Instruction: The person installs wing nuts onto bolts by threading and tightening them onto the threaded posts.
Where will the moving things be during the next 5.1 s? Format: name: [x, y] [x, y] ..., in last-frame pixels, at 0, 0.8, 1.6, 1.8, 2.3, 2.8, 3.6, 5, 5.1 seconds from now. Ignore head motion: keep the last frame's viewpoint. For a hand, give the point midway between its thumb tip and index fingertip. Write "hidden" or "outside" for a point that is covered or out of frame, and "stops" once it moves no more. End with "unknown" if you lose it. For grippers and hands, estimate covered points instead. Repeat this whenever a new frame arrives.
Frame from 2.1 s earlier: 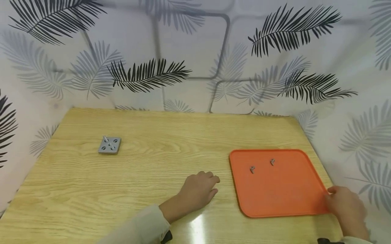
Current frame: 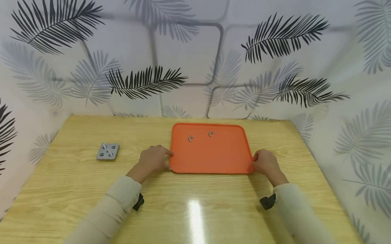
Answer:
orange plastic tray: [211, 148] [201, 144] stops
square metal plate with bolts: [108, 152] [108, 152] [107, 151] [108, 151] [114, 157] [126, 163] [141, 173] [150, 180] [151, 180]
metal wing nut: [211, 134] [202, 130] stops
left hand: [176, 159] [148, 146] [113, 149] [115, 149] [122, 155] [132, 162] [145, 172] [155, 178] [155, 178]
right hand: [252, 161] [241, 152] [224, 162] [225, 160] [214, 143] [208, 133] [203, 130] [201, 133] [201, 133]

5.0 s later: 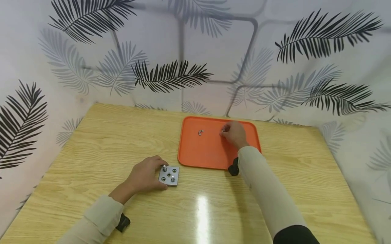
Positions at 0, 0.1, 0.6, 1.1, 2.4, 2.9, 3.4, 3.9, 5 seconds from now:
metal wing nut: [222, 131] [222, 131] [200, 140] [174, 159] [164, 166] stops
right hand: [220, 132] [219, 132] [199, 139] [176, 157] [168, 164] [168, 165] [167, 162] [167, 163] [173, 160]

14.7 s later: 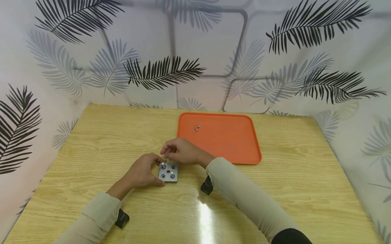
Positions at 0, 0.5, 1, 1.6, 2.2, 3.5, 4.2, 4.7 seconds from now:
right hand: [168, 154] [167, 158] [167, 161] [169, 157] [168, 161] stops

